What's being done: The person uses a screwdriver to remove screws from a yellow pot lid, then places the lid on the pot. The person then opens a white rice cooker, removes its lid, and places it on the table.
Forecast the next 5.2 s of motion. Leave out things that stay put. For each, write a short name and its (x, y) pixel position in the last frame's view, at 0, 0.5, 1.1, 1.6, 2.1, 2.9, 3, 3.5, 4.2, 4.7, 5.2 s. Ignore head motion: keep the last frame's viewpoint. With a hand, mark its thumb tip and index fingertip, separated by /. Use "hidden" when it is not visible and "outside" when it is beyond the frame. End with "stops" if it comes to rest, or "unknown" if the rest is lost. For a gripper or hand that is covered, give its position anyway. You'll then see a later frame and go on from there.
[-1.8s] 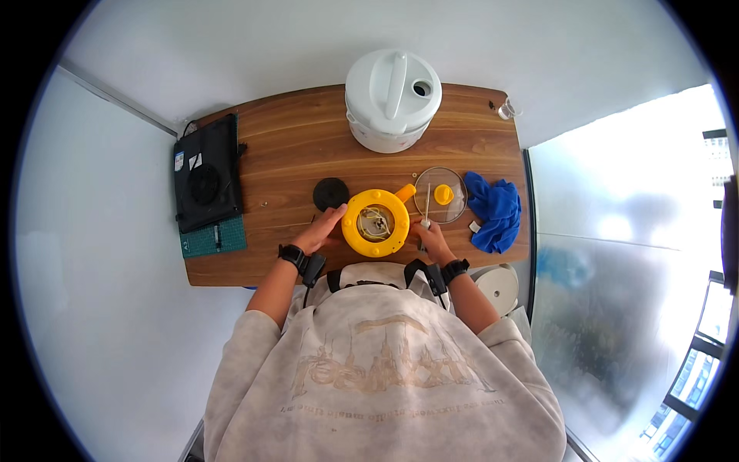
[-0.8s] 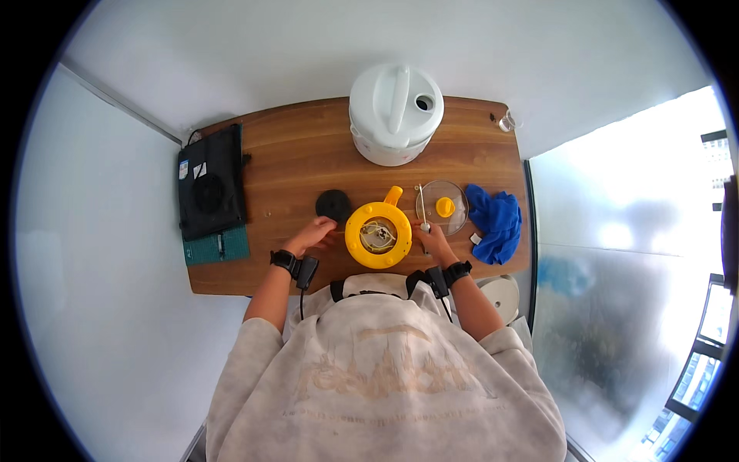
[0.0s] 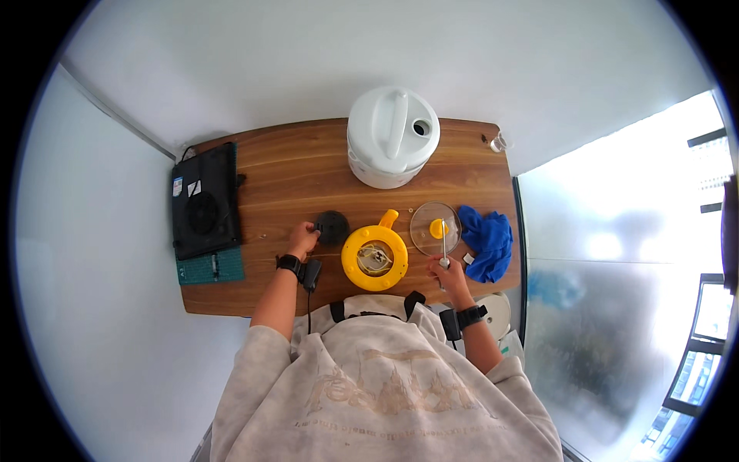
black round cover plate: (330, 228) (358, 231) (376, 259) (373, 259) (371, 258) (369, 254) stops
screwdriver with grey handle: (445, 256) (420, 244) (400, 245) (393, 246) (390, 247) (388, 242) (389, 239) (387, 231) (386, 227) (384, 232) (390, 230)
left hand: (318, 231)/(314, 228) (338, 235)/(338, 227) (358, 258)/(357, 252) (356, 256)/(353, 245) (354, 256)/(351, 245) (353, 259)/(353, 241) (353, 256)/(352, 239) (353, 257)/(352, 233) (356, 248)/(344, 215) (354, 252)/(344, 223) (348, 247)/(347, 225)
right hand: (432, 263)/(429, 261) (409, 254)/(408, 245) (394, 259)/(397, 247) (389, 262)/(393, 244) (386, 260)/(392, 243) (385, 255)/(387, 243) (385, 252)/(386, 240) (383, 245)/(392, 223) (380, 239)/(390, 220) (379, 246)/(391, 224) (384, 243)/(392, 224)

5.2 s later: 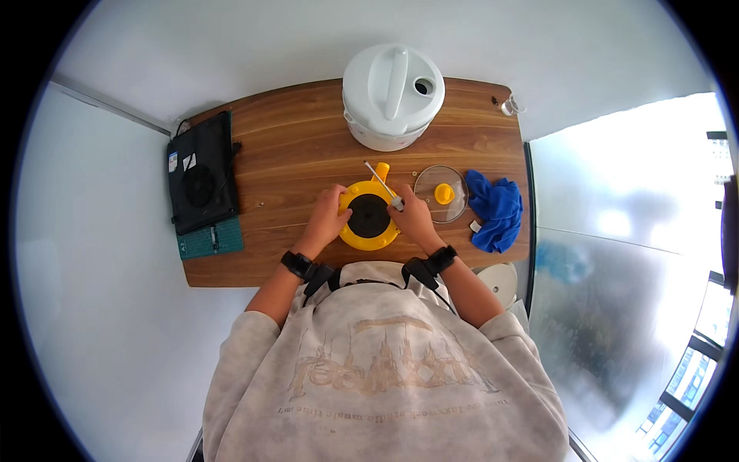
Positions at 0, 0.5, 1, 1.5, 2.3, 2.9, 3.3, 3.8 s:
screwdriver with grey handle: (393, 195) (401, 201) (409, 225) (412, 238) (412, 231) (414, 229) (413, 228) (413, 218)
left hand: (349, 213)/(347, 190) (351, 232)/(361, 214) (351, 233)/(359, 203) (351, 233)/(358, 204) (351, 234)/(359, 202) (350, 234)/(359, 201) (355, 230)/(357, 202) (355, 227)/(359, 204)
right hand: (387, 208)/(395, 188) (391, 214)/(399, 195) (420, 239)/(418, 223) (422, 249)/(420, 241) (424, 244)/(418, 228) (427, 242)/(420, 226) (430, 240)/(421, 225) (431, 226)/(418, 215)

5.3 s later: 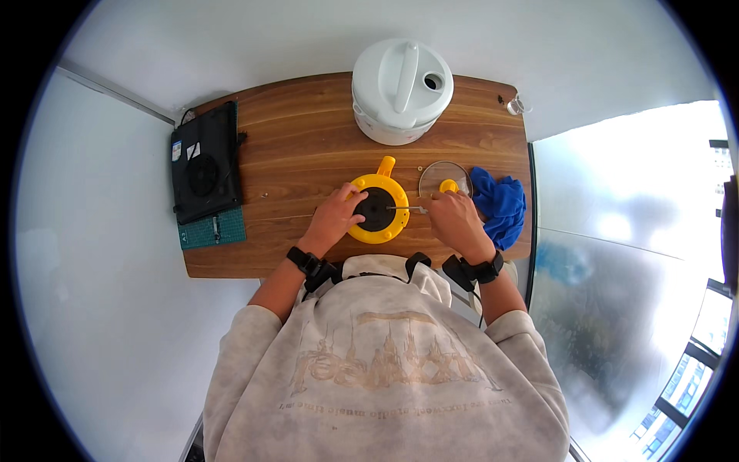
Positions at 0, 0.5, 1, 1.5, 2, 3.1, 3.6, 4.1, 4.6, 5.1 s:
screwdriver with grey handle: (418, 209) (418, 209) (421, 207) (424, 212) (432, 186) (391, 192) (392, 193) (387, 192) (391, 192) (394, 193)
left hand: (362, 221)/(365, 196) (361, 222)/(366, 195) (358, 231)/(369, 200) (358, 231)/(368, 200) (359, 219)/(356, 193) (367, 216)/(335, 202) (363, 221)/(329, 198) (361, 219)/(331, 195) (354, 227)/(338, 202) (307, 214)/(304, 205)
right hand: (439, 216)/(423, 202) (438, 215)/(423, 202) (439, 211)/(428, 202) (442, 219)/(429, 207) (414, 198)/(417, 191) (380, 219)/(393, 190) stops

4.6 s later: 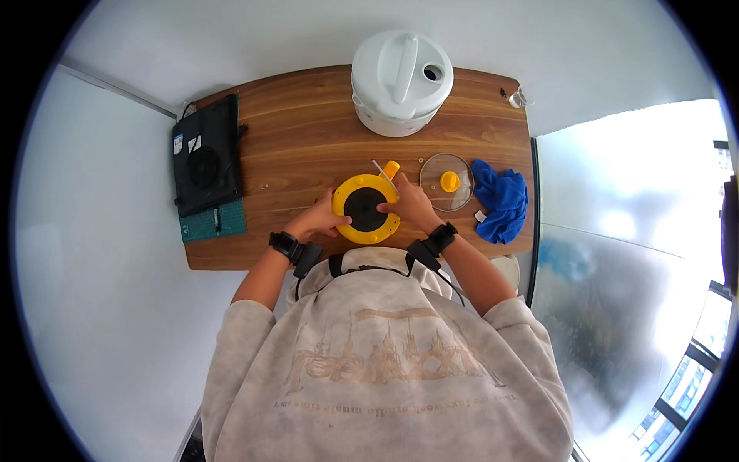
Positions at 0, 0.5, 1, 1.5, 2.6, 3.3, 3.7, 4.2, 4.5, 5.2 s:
screwdriver with grey handle: (391, 184) (394, 185) (428, 157) (414, 159) (389, 203) (370, 200) (373, 200) (369, 207) (370, 206) (402, 207)
small metal nut: (420, 159) (420, 159) (420, 159) hidden hidden hidden (365, 208) hidden hidden hidden
left hand: (354, 219)/(338, 194) (307, 206)/(305, 197) (314, 205)/(313, 198) (314, 207)/(313, 205) (316, 205)/(314, 201) (317, 212)/(315, 207) (319, 213)/(317, 208) (319, 205)/(318, 196) (325, 200)/(325, 189) (363, 214)/(361, 211)
right hand: (379, 209)/(395, 184) (379, 209)/(396, 184) (429, 165)/(432, 167) (420, 164)/(423, 165) (383, 213)/(382, 206) (369, 214)/(370, 208) (374, 211)/(373, 205) (375, 215)/(371, 213) (376, 215)/(372, 213) (392, 220)/(391, 213)

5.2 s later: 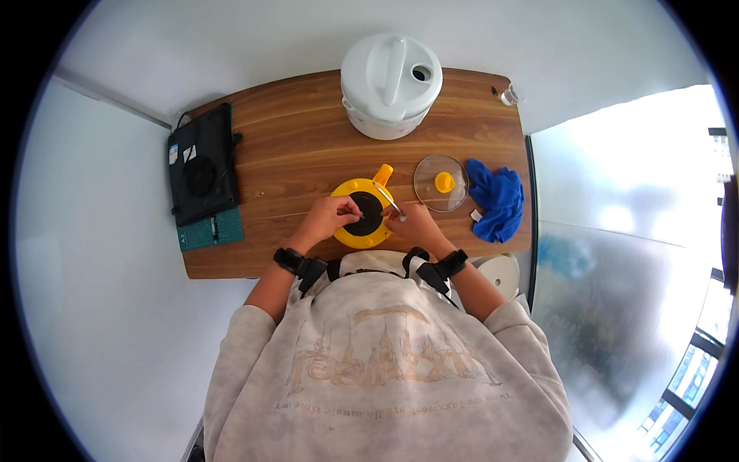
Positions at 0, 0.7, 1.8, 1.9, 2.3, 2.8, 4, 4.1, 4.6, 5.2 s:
screwdriver with grey handle: (397, 209) (381, 207) (368, 202) (370, 202) (385, 202) (398, 204) (394, 218) stops
left hand: (358, 218)/(356, 215) (356, 217)/(356, 214) (346, 208)/(347, 207) (347, 208)/(348, 208) (354, 219)/(357, 210) (358, 216)/(359, 211) stops
right hand: (387, 222)/(386, 216) (369, 216)/(371, 213) (363, 212)/(370, 211) (365, 211)/(372, 208) (379, 211)/(384, 207) (393, 221)/(398, 204) (403, 227)/(406, 216) (403, 228)/(405, 215) stops

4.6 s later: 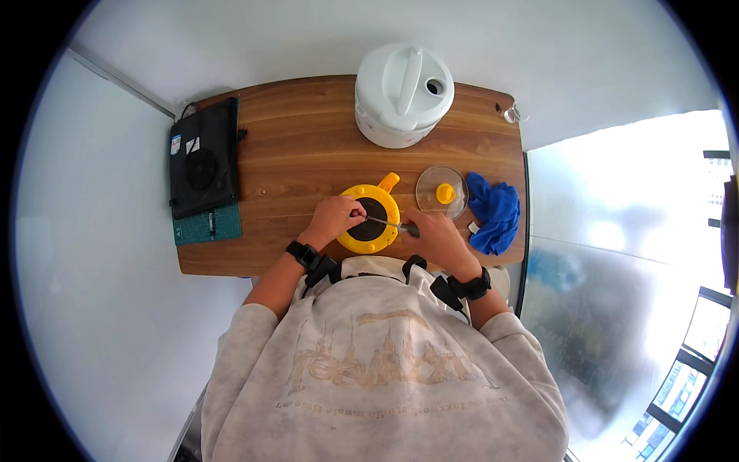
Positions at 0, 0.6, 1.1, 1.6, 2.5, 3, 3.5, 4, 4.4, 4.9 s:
right hand: (405, 235)/(407, 222) (405, 237)/(404, 222) (402, 233)/(403, 221) (410, 230)/(408, 216) (402, 231)/(399, 219) (397, 233)/(389, 218) stops

